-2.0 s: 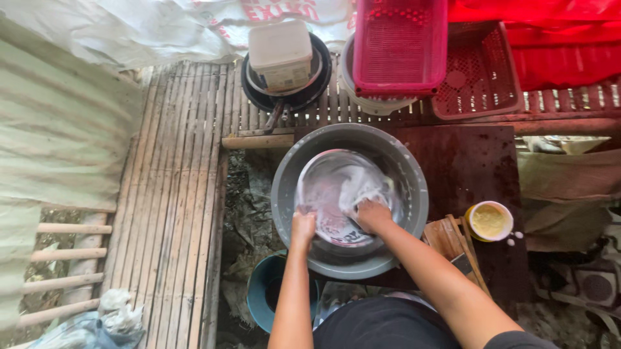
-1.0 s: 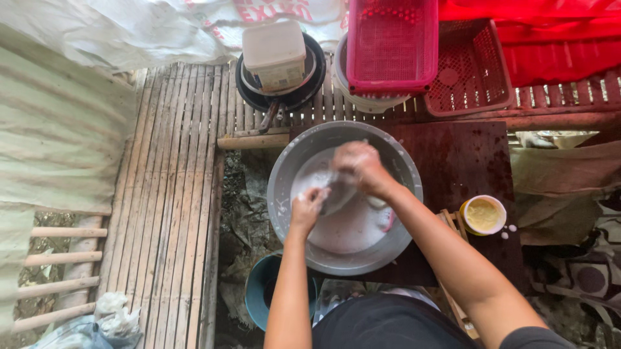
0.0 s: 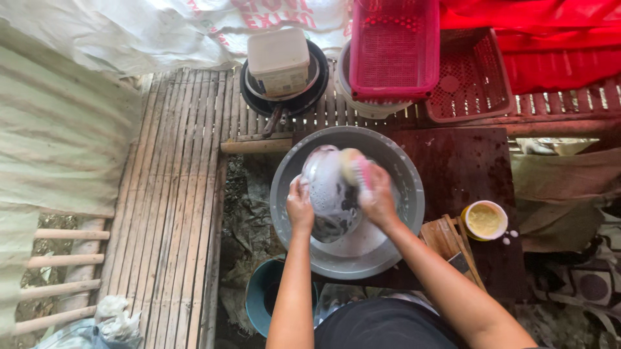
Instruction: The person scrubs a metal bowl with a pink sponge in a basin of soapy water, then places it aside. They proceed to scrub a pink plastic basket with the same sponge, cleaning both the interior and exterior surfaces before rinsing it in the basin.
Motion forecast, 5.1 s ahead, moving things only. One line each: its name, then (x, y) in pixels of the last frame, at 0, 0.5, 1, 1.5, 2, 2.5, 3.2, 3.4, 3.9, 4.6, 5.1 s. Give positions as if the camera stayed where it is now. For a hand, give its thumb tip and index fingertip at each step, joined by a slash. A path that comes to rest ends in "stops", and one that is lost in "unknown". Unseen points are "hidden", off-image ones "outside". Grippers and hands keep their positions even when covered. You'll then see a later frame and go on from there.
metal bowl: (330, 194) (340, 197) (330, 196) (332, 203) (333, 198) (323, 199) (320, 201) (324, 198) (330, 190) (340, 179) (344, 191)
pink scrub brush: (357, 170) (356, 155) (333, 173) (327, 169) (332, 172) (354, 177) (342, 169) (324, 177) (329, 185) (344, 199) (352, 147)
left hand: (305, 183)/(303, 177) (311, 183)/(308, 181) (306, 181)/(305, 182) (305, 187)/(305, 193) (307, 185)/(307, 192) (301, 184)/(297, 194) (296, 185)/(293, 197) (300, 183)/(296, 193) (303, 176)/(314, 173) (308, 172)/(323, 165) (325, 199)/(318, 185)
right hand: (365, 191)/(367, 164) (360, 147)/(355, 146) (335, 187)/(337, 172) (329, 182)/(330, 169) (333, 189)/(333, 178) (347, 184)/(346, 168) (339, 180)/(340, 165) (329, 194)/(328, 179) (331, 206)/(331, 185) (355, 218)/(346, 199) (355, 159)/(352, 144)

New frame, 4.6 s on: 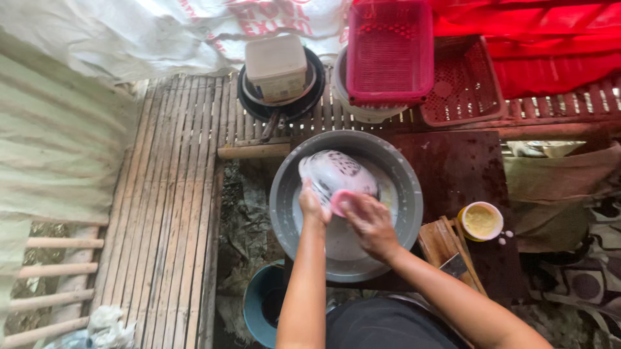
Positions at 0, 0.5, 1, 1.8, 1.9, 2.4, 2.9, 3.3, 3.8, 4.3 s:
metal bowl: (338, 184) (343, 195) (341, 201) (331, 207) (325, 213) (331, 208) (337, 205) (332, 217) (336, 213) (332, 211)
pink scrub brush: (343, 203) (350, 151) (359, 159) (336, 177) (329, 182) (335, 169) (364, 168) (339, 178) (346, 171) (349, 183)
left hand: (307, 177)/(320, 170) (323, 203)/(317, 190) (308, 182)/(305, 192) (302, 177)/(305, 180) (309, 172)/(310, 180) (305, 183)/(307, 188) (294, 204)/(297, 201) (311, 179)/(311, 186) (303, 185)/(304, 191) (299, 192)/(298, 205)
right hand: (354, 222)/(345, 203) (352, 164)/(349, 149) (356, 168)/(362, 153) (341, 200)/(336, 182) (337, 204)/(331, 185) (341, 188)/(341, 171) (359, 175)/(356, 150) (338, 196)/(337, 170) (348, 184)/(346, 166) (341, 195)/(342, 177)

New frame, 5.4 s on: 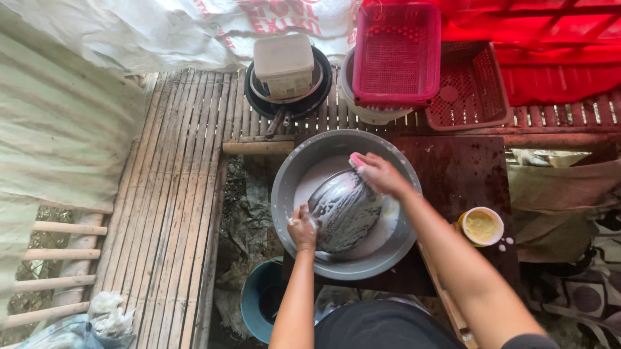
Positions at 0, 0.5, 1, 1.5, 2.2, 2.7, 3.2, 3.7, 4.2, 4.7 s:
metal bowl: (344, 210) (335, 214) (332, 203) (331, 201) (340, 216) (343, 211) (334, 198) (331, 206) (348, 210) (345, 208)
pink scrub brush: (358, 162) (339, 171) (343, 180) (342, 186) (321, 194) (330, 192) (337, 186) (331, 197) (333, 178) (378, 178)
left hand: (303, 203)/(307, 207) (322, 174)/(316, 181) (310, 182)/(299, 190) (303, 184)/(302, 194) (312, 193)/(310, 191) (313, 189)/(312, 201) (299, 192)/(303, 201) (295, 200)/(299, 208) (317, 195)/(317, 202) (314, 197)/(314, 205)
right hand: (361, 168)/(358, 152) (331, 198)/(330, 175) (340, 197)/(336, 182) (338, 206)/(340, 184) (327, 216)/(322, 197) (333, 215)/(331, 194) (332, 206)/(335, 186) (333, 216)/(327, 199) (338, 197)/(333, 184) (377, 171)/(378, 168)

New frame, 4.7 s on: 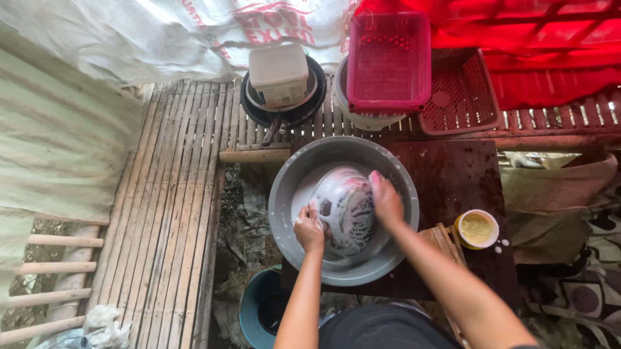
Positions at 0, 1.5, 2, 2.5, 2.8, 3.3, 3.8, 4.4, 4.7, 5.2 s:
metal bowl: (343, 212) (335, 207) (343, 208) (347, 210) (348, 208) (332, 198) (343, 204) (329, 174) (325, 150) (315, 123)
pink scrub brush: (376, 182) (377, 177) (367, 165) (369, 166) (377, 168) (358, 188) (358, 179) (358, 197) (361, 207) (374, 235)
left hand: (312, 202)/(313, 211) (308, 201)/(309, 207) (326, 200)/(328, 207) (324, 199)/(326, 207) (321, 201)/(325, 208) (315, 185)/(334, 194) (329, 190)/(335, 195) (332, 194)/(330, 181) (332, 191)/(336, 169) (311, 162)/(322, 160)
right hand: (374, 175)/(375, 173) (368, 187)/(372, 171) (357, 181)/(358, 167) (358, 184)/(354, 169) (370, 175)/(369, 166) (348, 217)/(348, 196) (341, 199)/(339, 179) (355, 205)/(357, 198) (360, 192)/(356, 186) (341, 165)/(338, 156)

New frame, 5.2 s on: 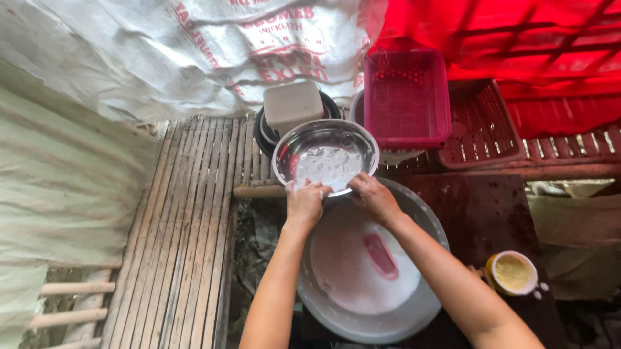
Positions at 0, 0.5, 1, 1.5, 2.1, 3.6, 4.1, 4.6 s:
metal bowl: (325, 157) (329, 178) (328, 208) (330, 223) (319, 173) (310, 186) stops
yellow soapy sponge: hidden hidden hidden hidden hidden (359, 295) (359, 295) (378, 271)
white plastic container: (293, 106) (293, 106) (276, 143) (266, 143) (303, 131) (309, 147) stops
pink plastic basket: (407, 98) (407, 98) (407, 98) (407, 98) (407, 98) (362, 122) (370, 151) (369, 329)
left hand: (321, 195)/(332, 193) (281, 168)/(279, 161) (264, 165)/(265, 152) (256, 158)/(255, 153) (292, 163)/(290, 154) (358, 171)/(359, 159) (353, 160)/(350, 148) (294, 213)/(296, 201)
right hand: (352, 198)/(349, 188) (347, 210)/(347, 201) (344, 231)/(342, 216) (342, 230)/(342, 215) (333, 198)/(322, 178) (402, 188)/(402, 180) (404, 200)/(401, 191) (363, 267)/(352, 246)

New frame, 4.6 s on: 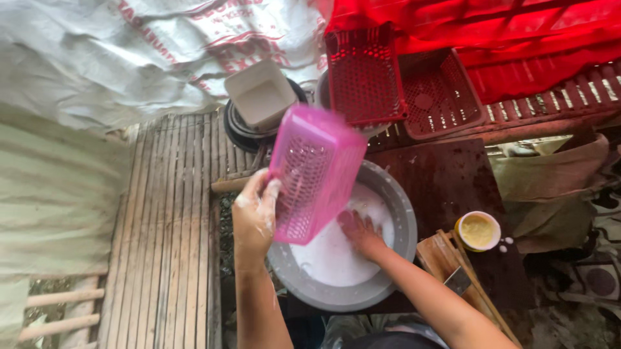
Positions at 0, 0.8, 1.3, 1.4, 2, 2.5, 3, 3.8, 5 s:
yellow soapy sponge: (364, 235) (384, 215) (337, 181) (331, 185) (344, 168) (352, 160) (352, 165) (364, 158) (369, 151)
pink plastic basket: (314, 175) (329, 214) (340, 199) (343, 203) (358, 223) (353, 235) (339, 235) (375, 257) (365, 229)
left hand: (279, 180)/(281, 169) (314, 200)/(315, 185) (317, 164)/(325, 157) (319, 167)/(325, 158) (331, 177)/(330, 161) (342, 183)/(340, 168) (345, 172)/(339, 161) (317, 181)/(314, 185) (319, 182)/(320, 189)
right hand: (354, 243)/(342, 224) (382, 226)/(385, 210) (328, 193)/(343, 161) (327, 192)/(329, 163) (338, 170)/(331, 156) (348, 157)/(343, 146) (346, 159)/(348, 156) (354, 161)/(348, 151) (356, 144)/(357, 143)

